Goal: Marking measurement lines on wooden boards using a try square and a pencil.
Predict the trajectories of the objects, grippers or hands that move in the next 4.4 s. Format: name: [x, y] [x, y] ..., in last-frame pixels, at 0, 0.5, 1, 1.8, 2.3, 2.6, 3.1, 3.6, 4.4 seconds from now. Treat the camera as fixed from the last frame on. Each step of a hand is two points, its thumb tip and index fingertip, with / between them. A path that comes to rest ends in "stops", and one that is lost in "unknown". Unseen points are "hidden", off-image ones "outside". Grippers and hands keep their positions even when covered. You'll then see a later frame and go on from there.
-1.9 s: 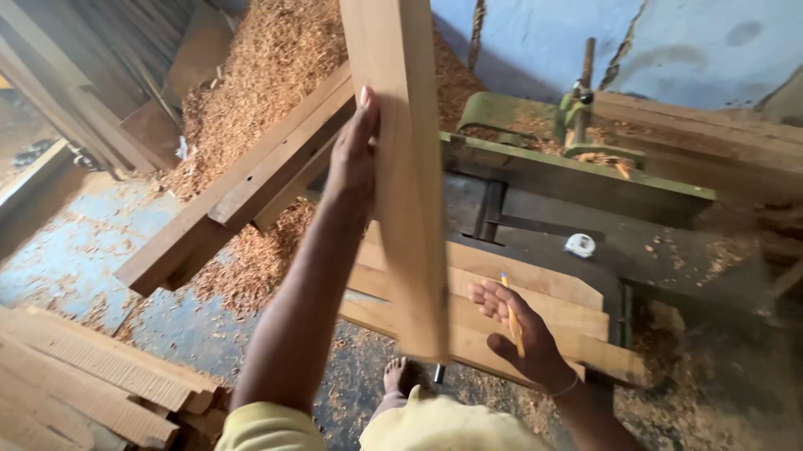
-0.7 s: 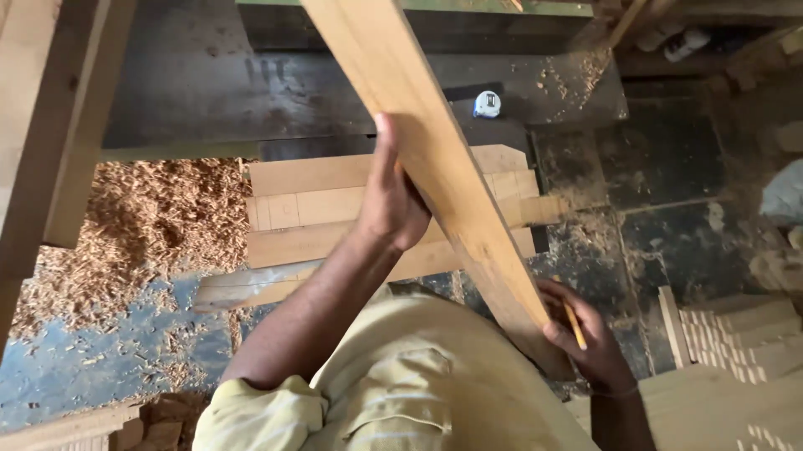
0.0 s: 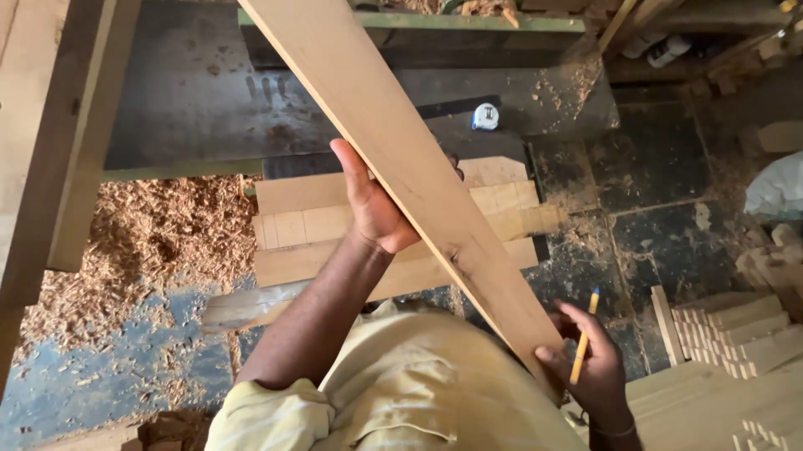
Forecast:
long wooden board with a tapered end: [389, 144] [392, 138] [336, 165] [331, 167] [385, 161] [395, 160] [392, 152] [383, 151] [385, 131]
yellow pencil with a blue tip: [583, 337] [576, 324] [584, 348] [565, 342] [600, 319] [531, 294] [522, 315] [558, 330] [492, 297]
left hand: [327, 146]/[425, 140] [316, 142]/[401, 109] [303, 166]/[388, 138] [378, 160]/[400, 143] [344, 184]/[438, 175] [349, 182]/[446, 176] [344, 183]/[437, 170] [346, 187]/[429, 167] [401, 175]/[412, 170]
right hand: [538, 350]/[560, 304] [528, 336]/[559, 289] [529, 369]/[558, 317] [508, 366]/[546, 308] [631, 328]/[562, 293] [488, 265]/[488, 254] [491, 276]/[490, 273] [517, 322]/[515, 314] [457, 264]/[459, 256]

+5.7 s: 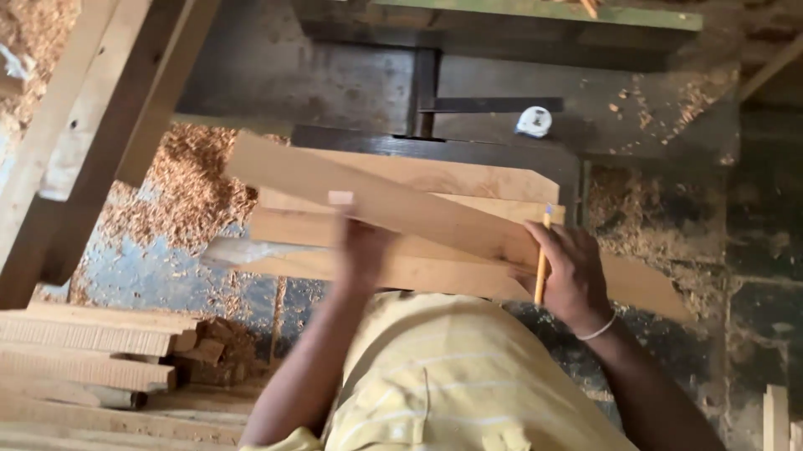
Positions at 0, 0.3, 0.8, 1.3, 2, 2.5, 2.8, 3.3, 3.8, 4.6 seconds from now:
long wooden board with a tapered end: [452, 227] [445, 214] [435, 183] [442, 170] [447, 120] [452, 139] [446, 155] [447, 148] [457, 143] [459, 148]
yellow pencil with a blue tip: [543, 256] [537, 237] [517, 198] [503, 177] [500, 121] [515, 141] [638, 120] [635, 166] [631, 151] [595, 127]
left hand: [343, 209]/[370, 196] [178, 194]/[221, 175] [223, 166]/[227, 134] [259, 154]/[263, 155] [275, 117]/[285, 126] [296, 122]/[296, 149] [289, 128]/[293, 147] [286, 128]/[292, 140] [287, 146]/[302, 153] [306, 147]/[307, 154]
right hand: [508, 267]/[534, 218] [530, 231]/[519, 203] [498, 224]/[502, 171] [479, 216]/[476, 160] [482, 151]/[483, 106] [492, 165]/[498, 127] [606, 111]/[617, 93] [601, 165]/[622, 154] [595, 161]/[620, 143] [571, 119]/[568, 114]

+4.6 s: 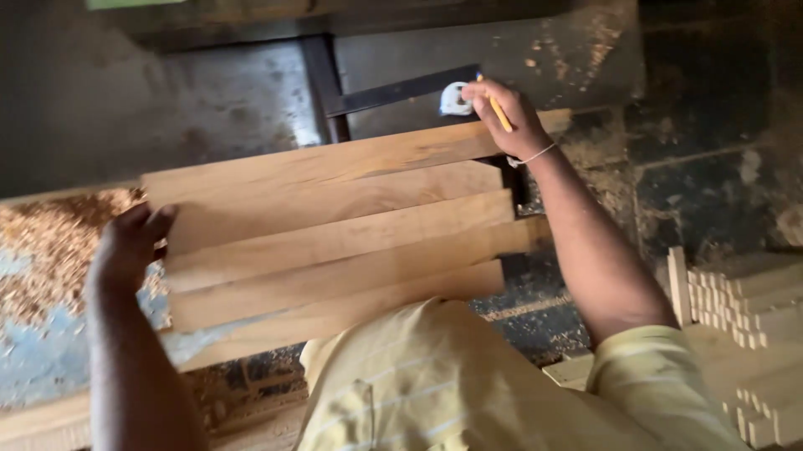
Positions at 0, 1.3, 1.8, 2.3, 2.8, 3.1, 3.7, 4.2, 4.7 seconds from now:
yellow pencil with a blue tip: [496, 106] [373, 102] [406, 102] [387, 50] [391, 72] [406, 83] [550, 225] [538, 374] [337, 386]
black metal try square: [370, 99] [370, 99] [367, 120] [336, 89] [338, 96] [357, 111] [428, 208] [439, 312] [257, 301]
left hand: [172, 208]/[177, 211] [184, 205]/[182, 211] [354, 221]/[306, 166] [355, 345]/[335, 311] [340, 357]/[313, 332] [339, 356]/[314, 332] [351, 340]/[322, 275] [343, 369]/[314, 292] [302, 357]/[310, 346]
right hand: [470, 103]/[464, 95] [351, 114]/[363, 79] [401, 126]/[398, 99] [377, 86]/[379, 55] [375, 93]/[372, 65] [392, 109]/[389, 81] [517, 217]/[519, 214] [490, 362]/[517, 352] [320, 411]/[311, 376]

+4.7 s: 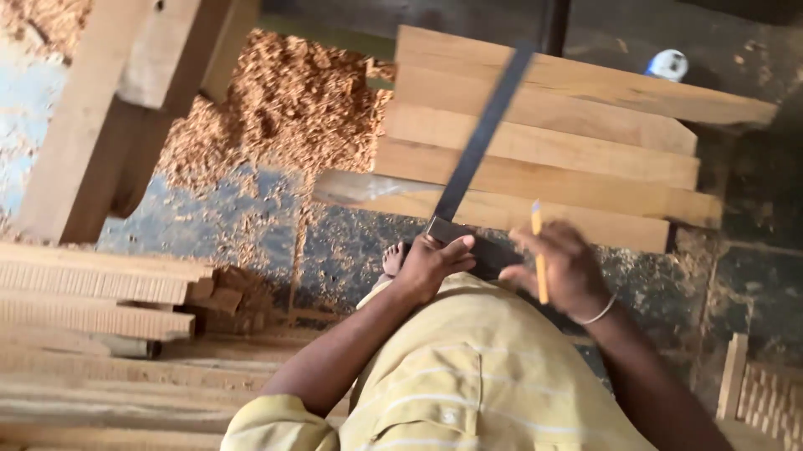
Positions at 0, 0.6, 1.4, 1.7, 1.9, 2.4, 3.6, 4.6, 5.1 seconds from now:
yellow pencil with a blue tip: [540, 253] [500, 242] [499, 235] [497, 234] [501, 237] [494, 236] [467, 175] [405, 121] [391, 114]
black metal try square: [469, 163] [417, 166] [413, 161] [408, 163] [416, 162] [408, 161] [404, 169] stops
left hand: [468, 241]/[472, 237] [454, 256]/[447, 261] [465, 236]/[473, 217] stops
right hand: [503, 277]/[515, 236] [476, 250]/[486, 228] [469, 244]/[484, 219] [468, 243]/[486, 220] [470, 245]/[488, 222] [464, 248]/[481, 224] [438, 191]/[434, 192] [384, 143]/[393, 139] [380, 141]/[386, 136]

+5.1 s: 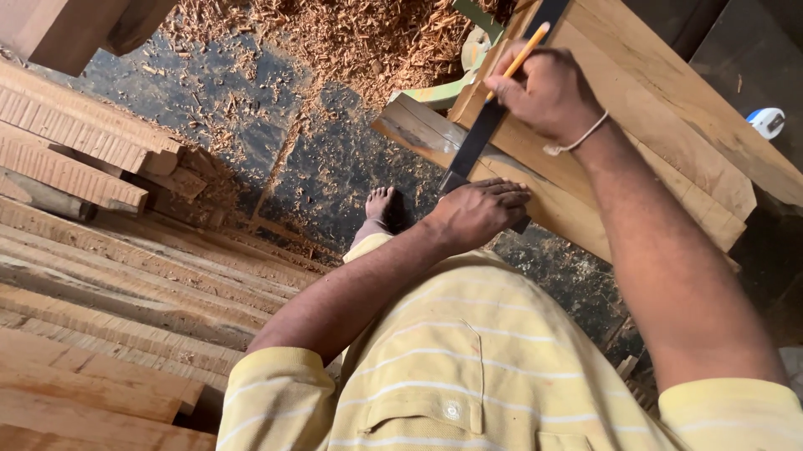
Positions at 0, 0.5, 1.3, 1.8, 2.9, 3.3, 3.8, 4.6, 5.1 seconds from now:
yellow pencil with a blue tip: [518, 60] [487, 109] [599, 119] [601, 114] [504, 126] [509, 107] [531, 65] [649, 123] [647, 126]
black metal try square: [483, 129] [476, 140] [509, 122] [500, 120] [521, 94] [517, 93] [501, 120] [521, 129] [526, 129]
left hand: [511, 221]/[525, 209] [506, 217]/[524, 201] [518, 229]/[538, 212] [509, 222]/[530, 208] [505, 229]/[518, 216] [510, 226]/[532, 209] [506, 225]/[527, 207] [531, 234]/[544, 218] [532, 235]/[548, 220]
right hand: [490, 86]/[497, 83] [481, 101]/[488, 99] [562, 119]/[573, 122] [560, 112]/[572, 114] [481, 142]/[486, 141] [491, 120]/[497, 119] [508, 75]/[518, 74] [609, 115]/[621, 116] [609, 117]/[621, 119]

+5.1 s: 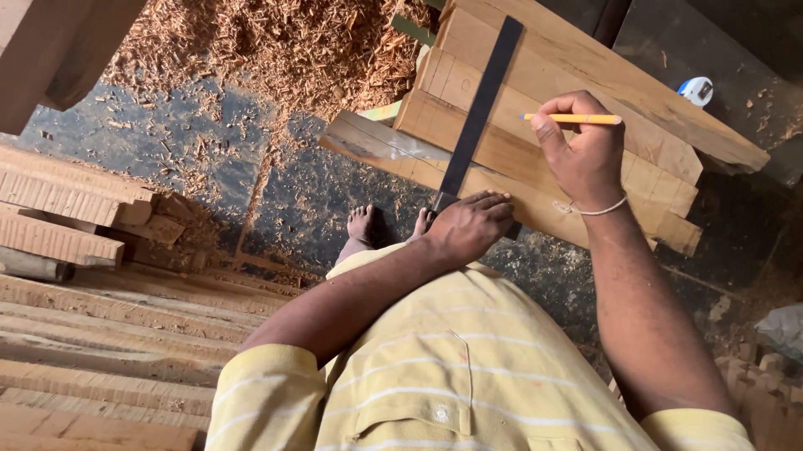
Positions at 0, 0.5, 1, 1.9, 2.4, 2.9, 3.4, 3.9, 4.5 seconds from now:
yellow pencil with a blue tip: [571, 119] [562, 114] [508, 107] [460, 156] [456, 148] [462, 135] [550, 132] [473, 182] [485, 162]
black metal try square: [472, 133] [473, 132] [469, 131] [483, 110] [477, 114] [478, 102] [461, 140] [312, 267] [247, 334]
left hand: [493, 234]/[507, 217] [493, 232]/[508, 216] [493, 232]/[508, 215] [488, 232]/[502, 222] [484, 231]/[497, 224] [483, 231]/[496, 218] [498, 238]/[504, 218] [298, 218]/[296, 207] [277, 256]/[277, 258]
right hand: [535, 115]/[548, 114] [525, 113]/[540, 112] [481, 109]/[488, 115] [452, 152]/[458, 148] [441, 163]/[447, 162] [445, 155]/[452, 156] [515, 129]/[512, 122] [444, 181]/[447, 179] [456, 159]/[459, 161]

